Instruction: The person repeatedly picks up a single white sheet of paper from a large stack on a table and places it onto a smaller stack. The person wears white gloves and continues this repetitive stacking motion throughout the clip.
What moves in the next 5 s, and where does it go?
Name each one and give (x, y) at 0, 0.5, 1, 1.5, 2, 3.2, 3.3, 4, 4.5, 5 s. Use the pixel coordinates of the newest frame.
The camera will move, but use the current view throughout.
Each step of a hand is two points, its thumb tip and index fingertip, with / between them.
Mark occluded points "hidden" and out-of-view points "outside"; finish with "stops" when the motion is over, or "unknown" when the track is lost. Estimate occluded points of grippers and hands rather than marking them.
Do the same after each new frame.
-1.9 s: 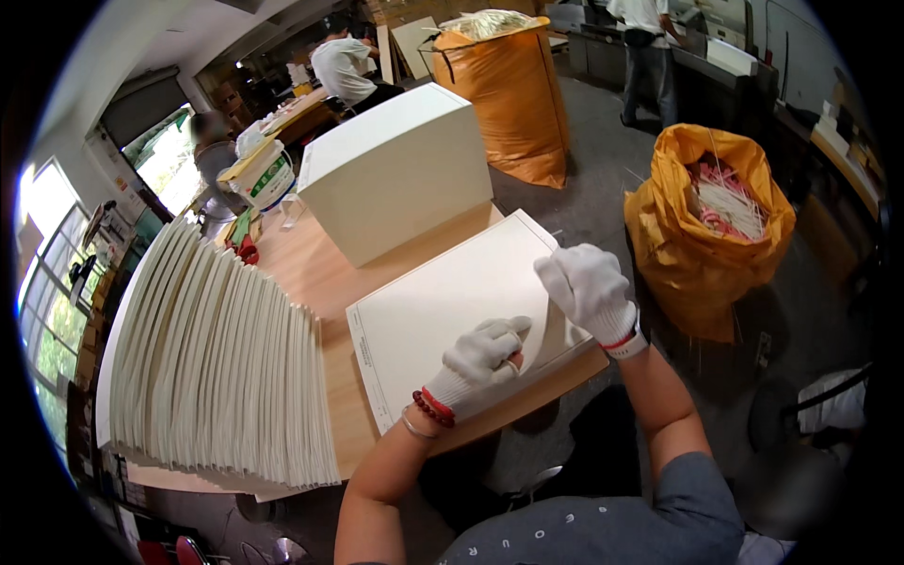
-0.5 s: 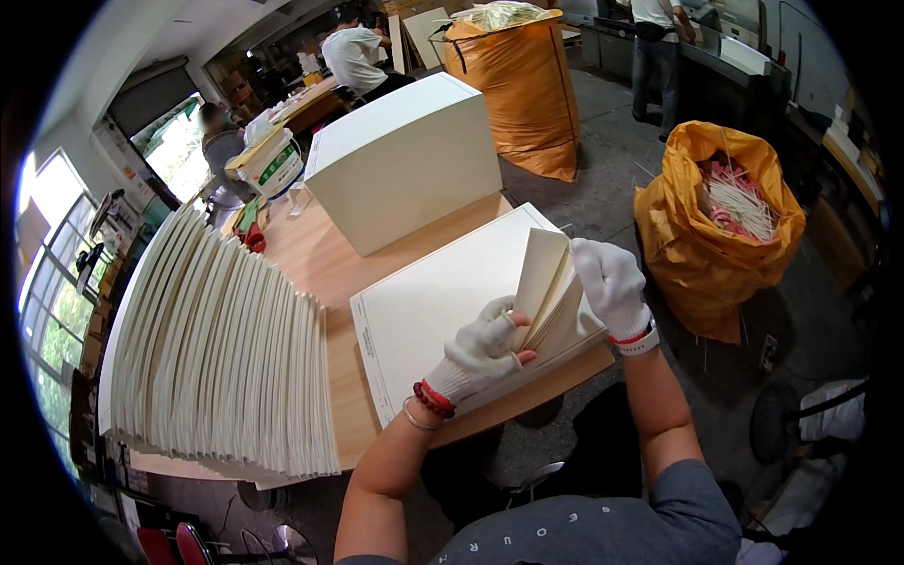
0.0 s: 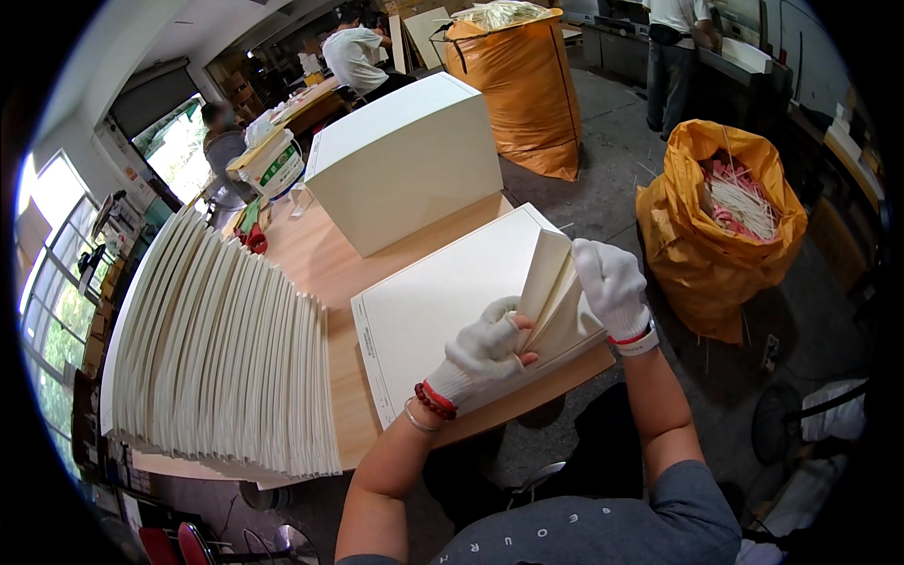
bundle of white paper sheets: (452, 301) (449, 301) (450, 301) (451, 301) (451, 301) (452, 301) (452, 301) (465, 286) (439, 318) (101, 287)
left hand: (530, 359)/(533, 326) (522, 341)/(533, 321) (526, 349)/(531, 316) (532, 352)/(538, 317) (519, 351)/(538, 321) (532, 357)/(537, 326) (531, 356)/(538, 325) (423, 346)/(415, 313) (356, 416)/(361, 384) (88, 413)/(84, 389)
right hand: (577, 259)/(576, 246) (580, 275)/(575, 256) (579, 264)/(579, 259) (576, 255)/(578, 262) (581, 254)/(580, 265) (589, 251)/(584, 270) (588, 255)/(586, 267) (578, 274)/(566, 260) (586, 248)/(572, 253) (592, 244)/(580, 258)

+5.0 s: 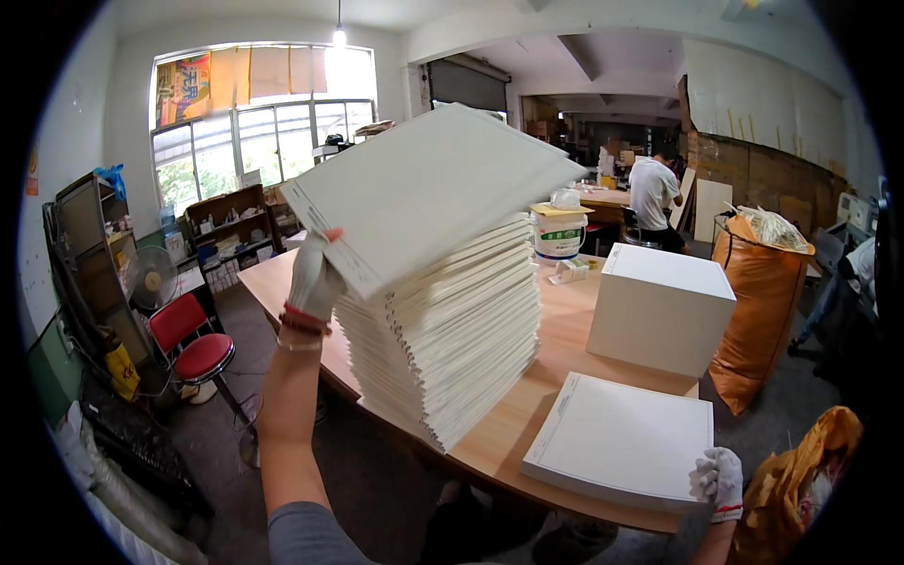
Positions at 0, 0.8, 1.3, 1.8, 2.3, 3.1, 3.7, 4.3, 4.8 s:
bundle of white paper sheets: (624, 435) (624, 435) (636, 422) stops
left hand: (336, 231)/(345, 218) (498, 422)/(502, 390) (639, 489)/(642, 481) (638, 486)/(643, 467) (639, 483)/(665, 460) (639, 485)/(660, 466) (638, 490)/(656, 467) (642, 481)/(655, 466) (638, 482)/(655, 466)
right hand: (723, 449)/(708, 455) (728, 473)/(727, 466) (701, 462)/(709, 477) (710, 446)/(717, 436) (714, 441)/(715, 442) (717, 441)/(715, 443) (713, 446)/(723, 432) (712, 450)/(715, 442) (715, 446)/(713, 445)

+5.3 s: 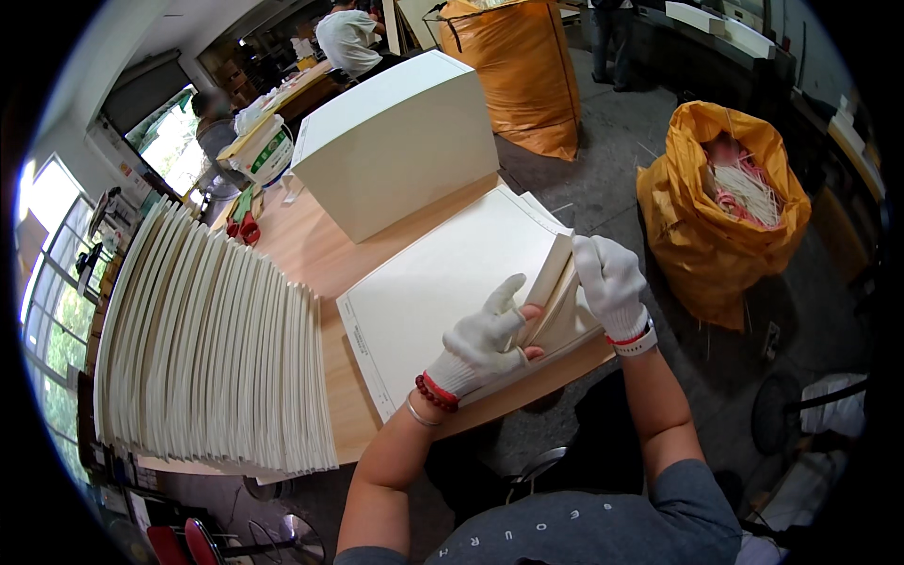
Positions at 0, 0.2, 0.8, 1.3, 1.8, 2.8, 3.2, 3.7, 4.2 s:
bundle of white paper sheets: (446, 290) (449, 290) (449, 290) (450, 290) (454, 287) (430, 305) (94, 304) (111, 314) (110, 280)
left hand: (537, 350)/(534, 312) (534, 349)/(537, 309) (532, 349)/(537, 312) (524, 346)/(543, 312) (534, 342)/(545, 311) (353, 412)/(355, 387) (97, 455)/(90, 430) (81, 376)/(85, 369) (404, 448)/(400, 431)
right hand: (579, 252)/(576, 247) (581, 252)/(581, 256) (583, 248)/(583, 260) (584, 243)/(588, 265) (621, 225)/(607, 242) (585, 239)/(576, 250) (584, 233)/(576, 249) (585, 237)/(580, 250) (631, 270)/(625, 248)

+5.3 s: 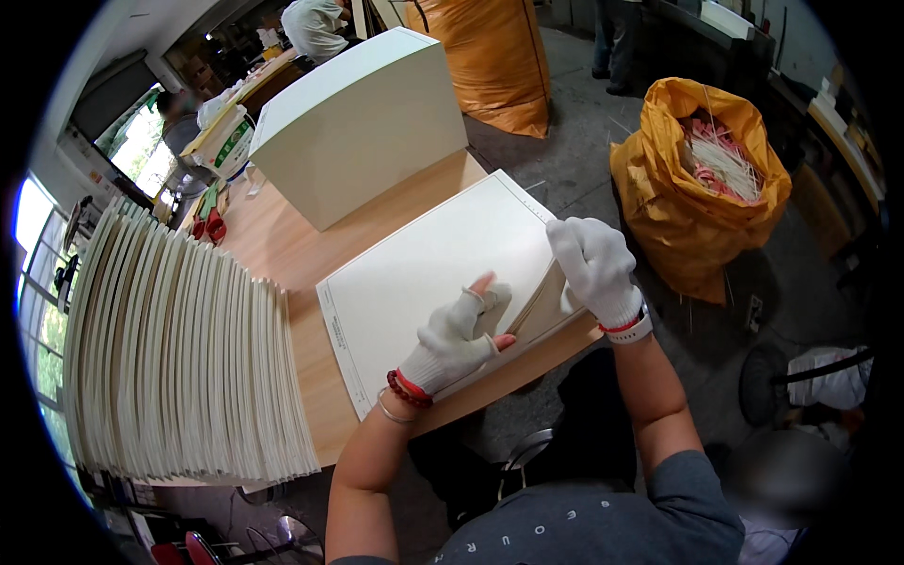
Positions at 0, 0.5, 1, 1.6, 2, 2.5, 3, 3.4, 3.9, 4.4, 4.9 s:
left hand: (508, 328)/(499, 303) (511, 337)/(510, 292) (512, 340)/(515, 303) (515, 344)/(515, 311) (500, 323)/(514, 299) (512, 334)/(505, 299) (504, 328)/(517, 298) (500, 326)/(521, 295) (507, 332)/(525, 292) (517, 344)/(518, 306) (526, 339)/(537, 306)
right hand: (554, 246)/(555, 229) (557, 240)/(557, 225) (555, 238)/(557, 225) (557, 233)/(559, 233) (561, 248)/(557, 233) (563, 237)/(559, 232) (556, 239)/(552, 226) (559, 235)/(554, 237) (561, 238)/(560, 246) (565, 240)/(558, 238) (546, 229)/(535, 246)

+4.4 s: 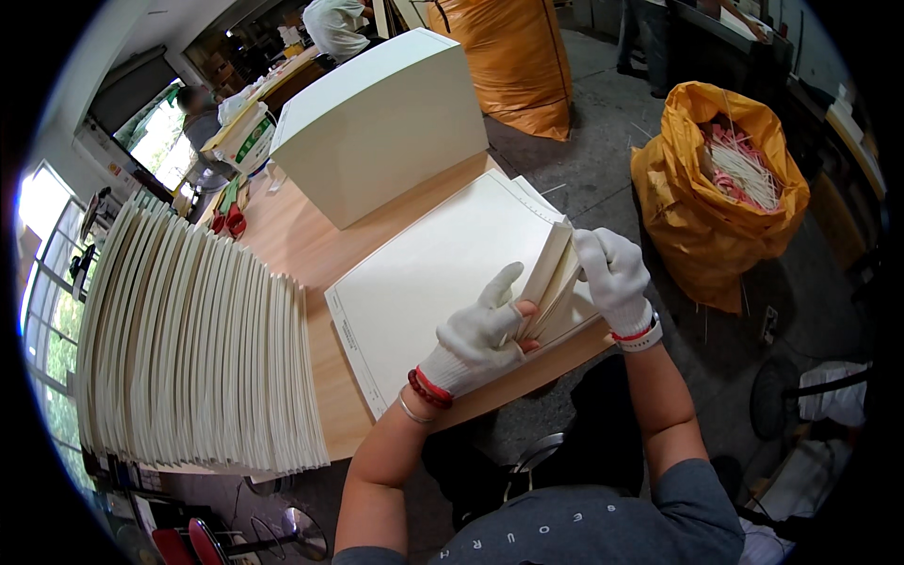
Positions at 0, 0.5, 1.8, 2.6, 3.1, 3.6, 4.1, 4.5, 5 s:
bundle of white paper sheets: (442, 281) (459, 275) (46, 293) (87, 282) stops
bundle of white paper sheets: hidden hidden (433, 338) (433, 338) (459, 283) (448, 280) stops
left hand: (530, 346)/(533, 309) (539, 342)/(552, 309) unknown
right hand: (581, 244)/(575, 241) (563, 232)/(552, 249) (582, 220)/(572, 235) (630, 225)/(619, 236) (601, 281)/(612, 285) (565, 249)/(561, 228) (564, 247)/(566, 239) (569, 248)/(571, 248) (573, 246)/(572, 240)

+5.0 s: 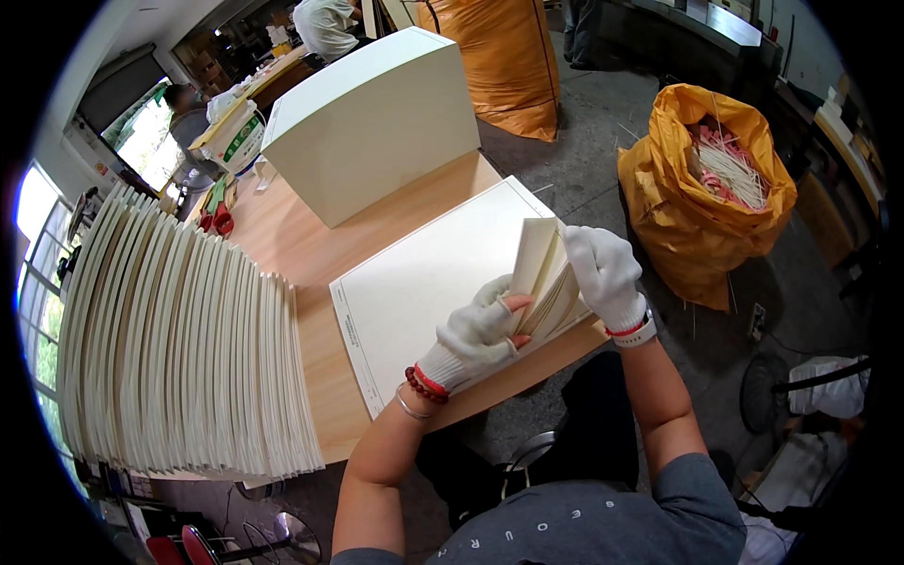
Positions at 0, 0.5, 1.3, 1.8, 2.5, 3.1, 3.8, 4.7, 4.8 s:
bundle of white paper sheets: (438, 282) (439, 282) (435, 281) (438, 282) (438, 282) (439, 282) (444, 280) (378, 305) (348, 320)
left hand: (522, 338)/(532, 299) (519, 337)/(529, 307) (526, 333)/(520, 299) (524, 332)/(534, 299) (523, 336)/(538, 296) (514, 333)/(539, 300) (520, 332)/(540, 295) (295, 424)/(296, 394) (271, 436)/(273, 409)
right hand: (570, 243)/(569, 237) (570, 235)/(565, 237) (568, 248)/(569, 239) (567, 248)/(565, 237) (570, 247)/(565, 239) (570, 257)/(567, 246) (583, 217)/(566, 246) (564, 225)/(555, 240) (564, 224)/(555, 241)

